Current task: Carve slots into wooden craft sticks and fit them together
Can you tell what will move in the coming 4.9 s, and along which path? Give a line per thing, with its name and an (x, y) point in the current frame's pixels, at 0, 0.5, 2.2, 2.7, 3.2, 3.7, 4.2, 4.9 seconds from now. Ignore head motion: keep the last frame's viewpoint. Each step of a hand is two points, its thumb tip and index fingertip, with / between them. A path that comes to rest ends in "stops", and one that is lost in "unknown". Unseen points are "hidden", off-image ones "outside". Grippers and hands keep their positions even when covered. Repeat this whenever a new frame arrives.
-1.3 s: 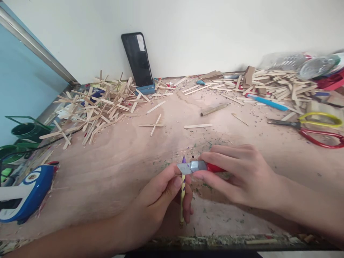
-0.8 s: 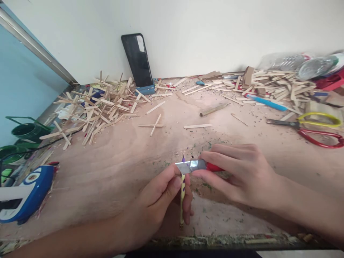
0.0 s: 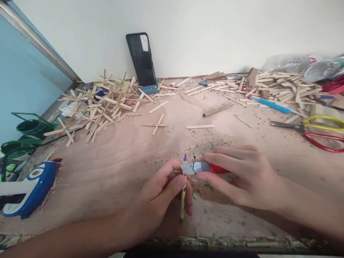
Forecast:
yellow pencil with purple dots: (184, 189) (183, 193) hidden (228, 104) (238, 108) (237, 107) (235, 107) (230, 106)
red utility knife: (212, 168) (211, 168) (248, 111) (272, 124) stops
flat wooden craft stick: (200, 127) (200, 127) (200, 127) (200, 127) (201, 127) (196, 120) (197, 124) (196, 124)
right hand: (200, 172)/(209, 170) (197, 172)/(204, 169) (232, 113)/(235, 105) (211, 108)/(198, 86) (211, 108)/(209, 109) (208, 114)/(207, 116) (207, 118)/(204, 120) (203, 119)/(202, 122)

